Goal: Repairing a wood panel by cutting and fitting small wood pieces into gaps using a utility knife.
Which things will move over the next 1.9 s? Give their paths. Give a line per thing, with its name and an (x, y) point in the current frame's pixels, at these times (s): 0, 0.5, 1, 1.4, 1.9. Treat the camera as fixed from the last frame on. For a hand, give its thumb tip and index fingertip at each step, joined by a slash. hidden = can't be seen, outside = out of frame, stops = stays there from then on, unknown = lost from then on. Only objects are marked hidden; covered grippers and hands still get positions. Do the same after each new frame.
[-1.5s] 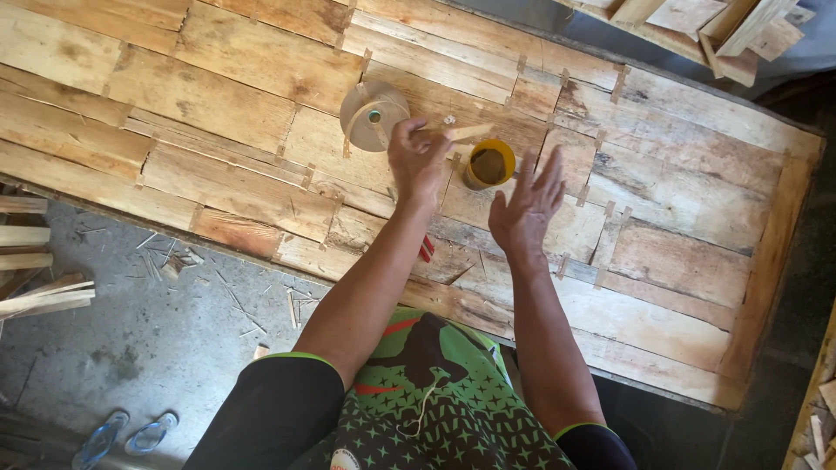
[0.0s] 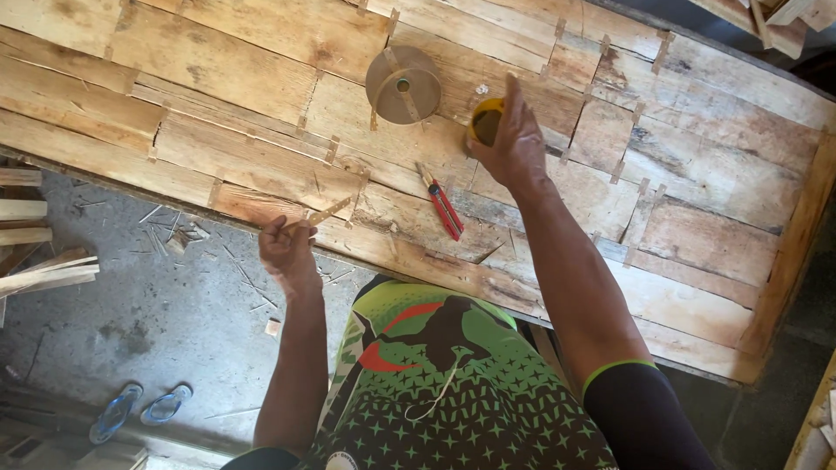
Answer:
yellow cup: (489, 123) (460, 129) (516, 152) stops
red utility knife: (441, 204) (441, 204) (450, 211) (479, 228) (545, 296)
strip of brown tape: (327, 213) (344, 210) (373, 225) (450, 252) (513, 266)
left hand: (304, 222)/(284, 217) (317, 218)/(299, 208) (369, 228)/(348, 200) (433, 239)/(424, 205) (507, 264)/(514, 235)
right hand: (469, 142)/(515, 76) (442, 163)/(481, 95) (445, 228)/(457, 213) (478, 240)/(483, 231) (524, 281)/(520, 273)

